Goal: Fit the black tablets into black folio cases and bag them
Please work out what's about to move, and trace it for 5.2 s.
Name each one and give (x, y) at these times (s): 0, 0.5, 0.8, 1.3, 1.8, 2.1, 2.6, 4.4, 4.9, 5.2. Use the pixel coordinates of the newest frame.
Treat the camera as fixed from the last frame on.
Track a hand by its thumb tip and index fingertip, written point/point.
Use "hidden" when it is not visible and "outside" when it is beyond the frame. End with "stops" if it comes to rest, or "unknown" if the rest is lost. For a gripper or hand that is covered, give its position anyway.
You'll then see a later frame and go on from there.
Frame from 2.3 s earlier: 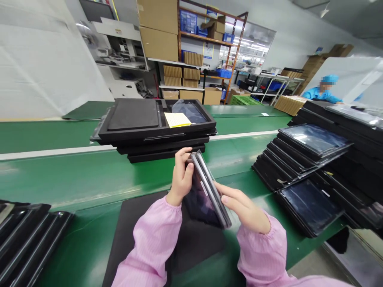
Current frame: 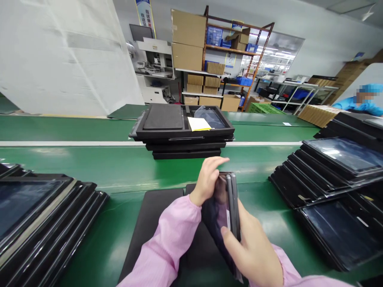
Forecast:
tablet in clear plastic film: (221, 219) (226, 210) (202, 199) (194, 198) (197, 198) (198, 200) (199, 199) (203, 213) (207, 217) (209, 214)
tablet in clear plastic film: (236, 215) (249, 205) (209, 197) (200, 197) (203, 196) (206, 198) (206, 196) (211, 212) (216, 217) (217, 213)
left hand: (217, 166)/(226, 163) (211, 157)/(212, 165) (196, 152)/(192, 150) (198, 157)/(199, 152) (199, 157)/(201, 150) (197, 156)/(200, 153) (196, 156)/(199, 153) (195, 155)/(207, 158) (204, 161)/(214, 162) (209, 169)/(215, 158)
right hand: (223, 225)/(217, 185) (235, 214)/(231, 181) (209, 240)/(202, 193) (203, 248)/(193, 196) (208, 245)/(194, 195) (212, 247)/(194, 197) (211, 246)/(195, 198) (213, 251)/(202, 208) (213, 197)/(207, 177) (213, 181)/(207, 169)

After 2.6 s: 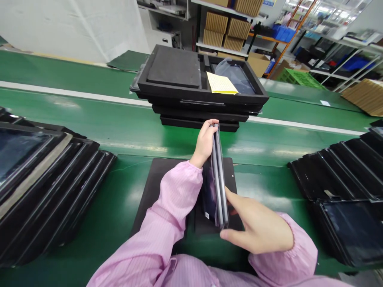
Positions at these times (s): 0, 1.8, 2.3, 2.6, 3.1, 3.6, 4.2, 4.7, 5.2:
tablet in clear plastic film: (213, 179) (220, 200) (226, 206) (227, 201) (228, 202) (225, 208) (231, 217) (228, 220) (177, 216)
tablet in clear plastic film: (222, 177) (230, 200) (238, 208) (238, 202) (239, 204) (236, 210) (244, 220) (241, 223) (204, 206)
left hand: (213, 128)/(218, 124) (219, 125)/(234, 132) (231, 136)/(243, 140) (234, 148)/(243, 134) (235, 168)/(249, 136) (238, 170)/(251, 140) (243, 180)/(261, 157) (249, 176)/(265, 162) (194, 185)/(209, 164)
right hand: (223, 231)/(209, 178) (226, 237)/(216, 189) (235, 183)/(229, 157) (238, 164)/(229, 146) (245, 165)/(230, 151) (245, 164)/(233, 150) (255, 169)/(244, 166) (262, 169)/(252, 165) (225, 175)/(210, 182)

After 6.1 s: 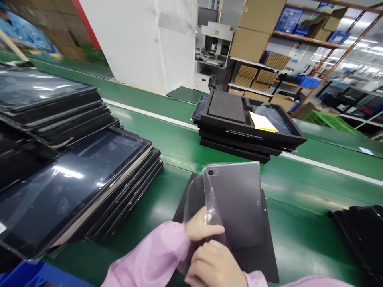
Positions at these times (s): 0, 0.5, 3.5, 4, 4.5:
tablet in clear plastic film: hidden hidden hidden (194, 187) (211, 208)
tablet in clear plastic film: (235, 205) (239, 214) (260, 215) (258, 215) (263, 215)
black foam pad: (254, 251) (254, 251) (254, 220) (253, 222) hidden
left hand: (228, 231)/(227, 212) (227, 240)/(231, 218) unknown
right hand: (186, 261)/(192, 277) (186, 284)/outside (245, 252)/(244, 221) (249, 253)/(249, 226) (255, 233)/(252, 219)

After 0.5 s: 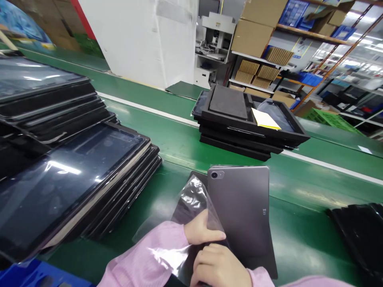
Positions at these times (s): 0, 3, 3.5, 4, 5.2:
tablet in clear plastic film: hidden hidden (194, 184) (211, 206) (218, 210)
tablet in clear plastic film: (241, 214) (260, 213) (259, 213) (264, 214) (264, 214)
black foam pad: (263, 259) (254, 218) (253, 219) hidden hidden
right hand: (186, 283)/outside (244, 248)/(244, 218) (248, 249)/(248, 223) (255, 231)/(252, 217) unknown

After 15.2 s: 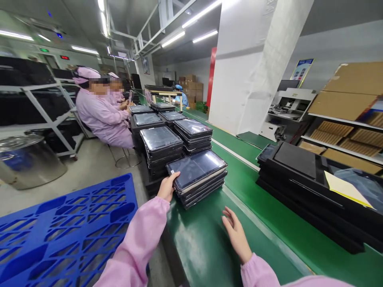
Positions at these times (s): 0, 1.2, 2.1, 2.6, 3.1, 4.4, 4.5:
tablet in clear plastic film: hidden (243, 231) (214, 179) (245, 201) (242, 219) (277, 252) hidden
tablet in clear plastic film: hidden hidden hidden hidden (232, 254) (236, 218) (241, 221)
black foam pad: hidden (197, 178) (194, 169) (219, 184) hidden hidden hidden
right hand: (221, 215)/(221, 208) (253, 244)/(254, 243) (222, 191)/(221, 192) (256, 219)/(253, 212) (251, 230)/(250, 230) (295, 269)/(290, 266) unknown

